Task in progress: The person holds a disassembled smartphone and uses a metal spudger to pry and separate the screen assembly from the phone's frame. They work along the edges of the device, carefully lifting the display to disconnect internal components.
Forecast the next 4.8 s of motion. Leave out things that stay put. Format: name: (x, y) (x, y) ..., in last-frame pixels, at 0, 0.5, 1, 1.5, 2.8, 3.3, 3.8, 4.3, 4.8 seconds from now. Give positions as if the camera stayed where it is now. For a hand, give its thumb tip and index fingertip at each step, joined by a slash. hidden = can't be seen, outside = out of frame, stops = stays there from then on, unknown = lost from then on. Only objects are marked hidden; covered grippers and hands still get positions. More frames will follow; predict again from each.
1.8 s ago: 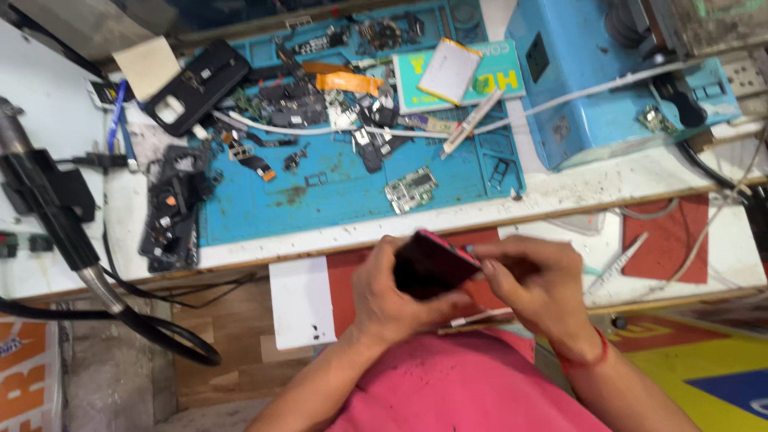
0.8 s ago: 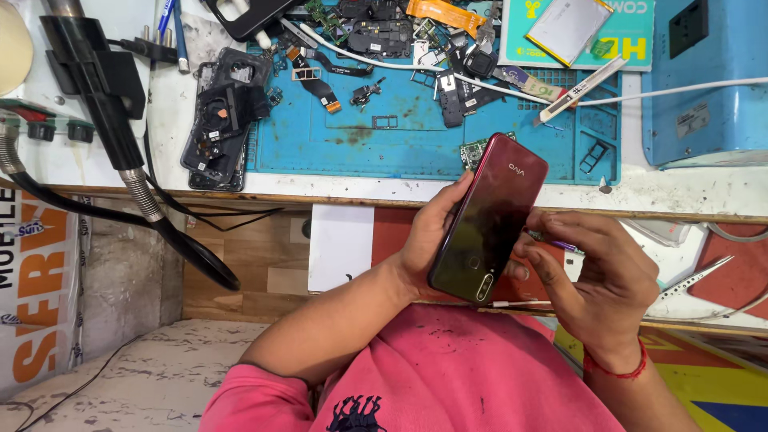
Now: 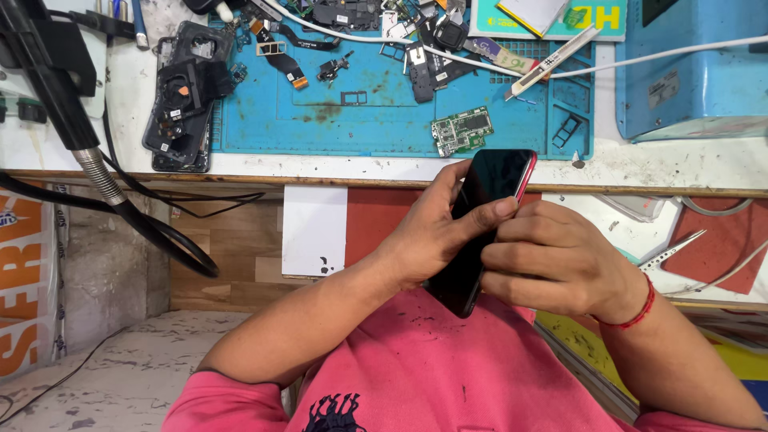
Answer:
red and black smartphone: (480, 230) (478, 239) (463, 292) (505, 261) (505, 249) (510, 261) (509, 260) (514, 254) (488, 226)
left hand: (504, 206)/(489, 166) (498, 208)/(494, 182) (471, 271)/(466, 236) (486, 350)/(508, 223) (507, 322)/(512, 221) (502, 339)/(514, 228) (509, 334)/(513, 224) (521, 324)/(521, 217) (442, 161)/(526, 172)
right hand: (500, 283)/(492, 274) (492, 292)/(478, 281) (479, 347)/(469, 328) (519, 265)/(549, 244) (534, 260)/(563, 238) (529, 259)/(571, 252) (530, 265)/(568, 255) (542, 270)/(563, 246) (516, 234)/(547, 195)

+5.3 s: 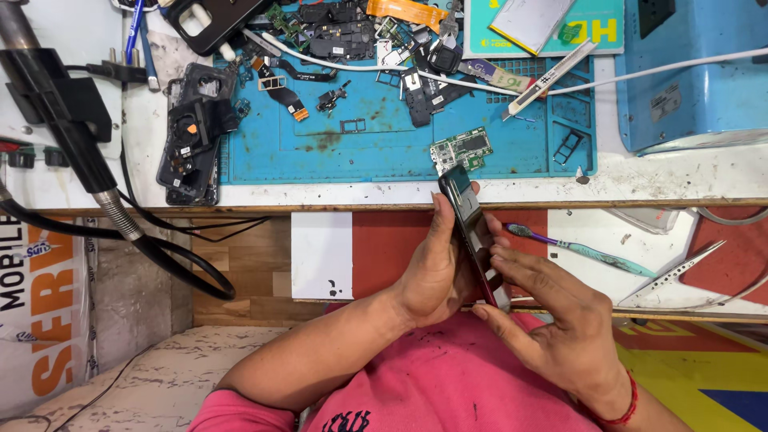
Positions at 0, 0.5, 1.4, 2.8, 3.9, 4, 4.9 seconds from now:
red and black smartphone: (475, 240) (480, 233) (497, 239) (462, 216) (465, 237) (463, 235) (476, 252)
left hand: (433, 197)/(495, 212) (414, 175)/(521, 207) (422, 178)/(514, 190) (496, 225)/(452, 172) (491, 257)/(465, 203) (490, 258)/(464, 206) (495, 289)/(473, 215)
right hand: (482, 309)/(497, 258) (485, 309)/(531, 249) (498, 309)/(596, 249) (526, 280)/(524, 259) (488, 263)/(511, 218) (486, 262)/(509, 218) (531, 274)/(524, 248)

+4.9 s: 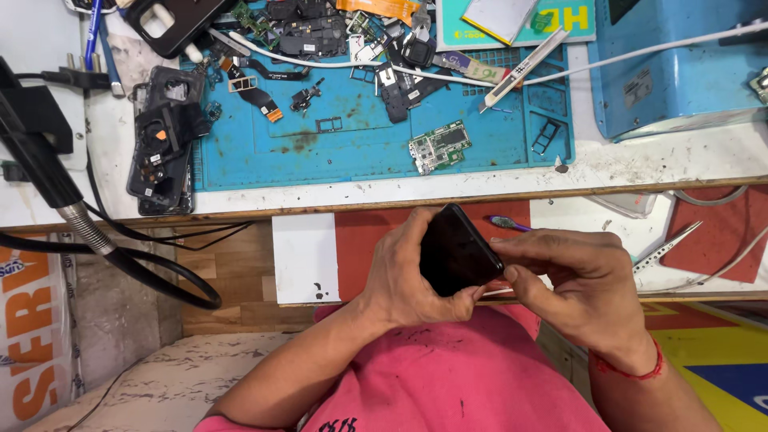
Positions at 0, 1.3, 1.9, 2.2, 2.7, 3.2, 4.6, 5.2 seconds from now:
red and black smartphone: (456, 252) (437, 329) (435, 332) (431, 325) (430, 329) (436, 329) (462, 306) (462, 311)
left hand: (477, 287)/(451, 215) (429, 361)/(425, 298) (459, 293)/(468, 299) (451, 276)/(467, 306) (451, 281)/(462, 300) (449, 278)/(459, 298) (439, 386)/(473, 236) (439, 389)/(479, 243)
right hand: (512, 271)/(503, 245) (472, 353)/(446, 287) (486, 299)/(486, 289) (461, 317)/(462, 292) (453, 328)/(447, 301) (454, 346)/(439, 333) (484, 320)/(519, 307) (482, 319)/(509, 302)

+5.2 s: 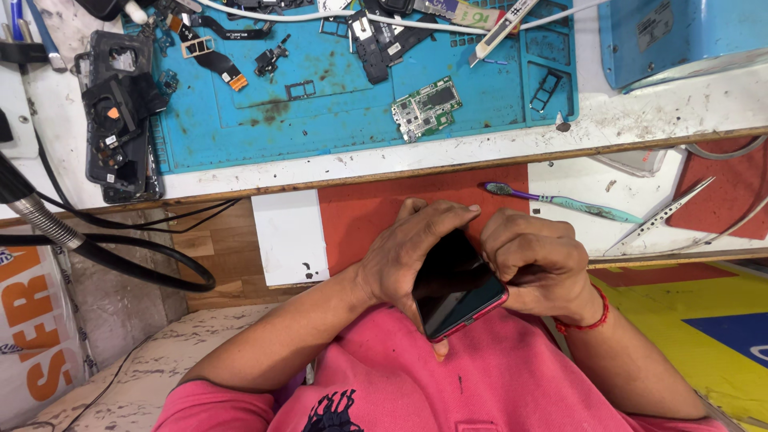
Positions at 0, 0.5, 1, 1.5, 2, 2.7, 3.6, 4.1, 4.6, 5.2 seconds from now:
red and black smartphone: (455, 286) (459, 280) (458, 287) (457, 290) (463, 290) (465, 287) (475, 278) (486, 269) stops
left hand: (433, 363)/(472, 211) (443, 358)/(476, 205) (440, 362)/(477, 211) (446, 361)/(471, 214) (439, 370)/(484, 222) (460, 357)/(480, 210) (478, 345)/(481, 207) (489, 340)/(485, 205) (481, 325)/(493, 220) (486, 326)/(494, 224)
right hand: (476, 294)/(505, 274) (490, 294)/(522, 287) (486, 298)/(519, 284) (487, 297)/(518, 290) (488, 296)/(522, 285) (494, 283)/(527, 281) (522, 280)/(531, 270) (528, 276)/(535, 267) (523, 272)/(533, 263) (507, 284)/(524, 272)

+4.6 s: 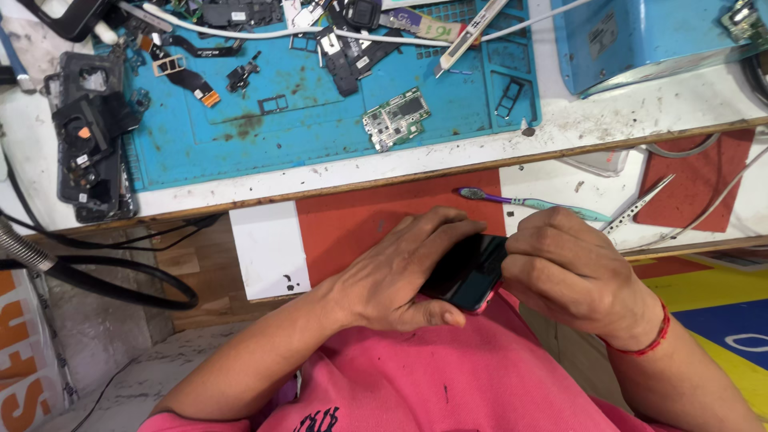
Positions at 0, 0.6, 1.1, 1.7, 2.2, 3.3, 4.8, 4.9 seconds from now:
red and black smartphone: (466, 272) (461, 274) (454, 280) (433, 250) (450, 260) (454, 261) (446, 291) (444, 291)
left hand: (461, 330)/(470, 226) (467, 331)/(472, 230) (446, 342)/(467, 232) (444, 320)/(433, 199) (475, 294)/(442, 197) (477, 323)/(483, 197) (478, 333)/(481, 289) (475, 331)/(481, 288)
right hand: (501, 276)/(508, 266) (486, 288)/(500, 276) (468, 287)/(495, 270) (463, 275)/(476, 263) (493, 267)/(481, 245) (517, 273)/(528, 249) (489, 310)/(503, 282) (487, 306)/(503, 282)

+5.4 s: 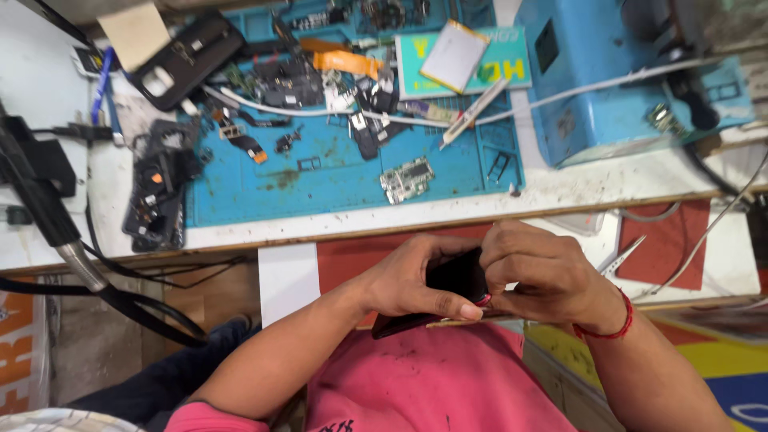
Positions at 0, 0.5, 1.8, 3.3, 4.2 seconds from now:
red and black smartphone: (442, 286) (435, 270) (420, 320) (392, 234) (397, 238)
left hand: (470, 316)/(486, 280) (460, 294)/(494, 250) (448, 259)/(455, 287) (407, 278)/(391, 191) (427, 267)/(379, 188)
right hand: (483, 298)/(500, 287) (480, 283)/(482, 277) (446, 314)/(443, 287) (409, 307)/(420, 241) (419, 265)/(424, 229)

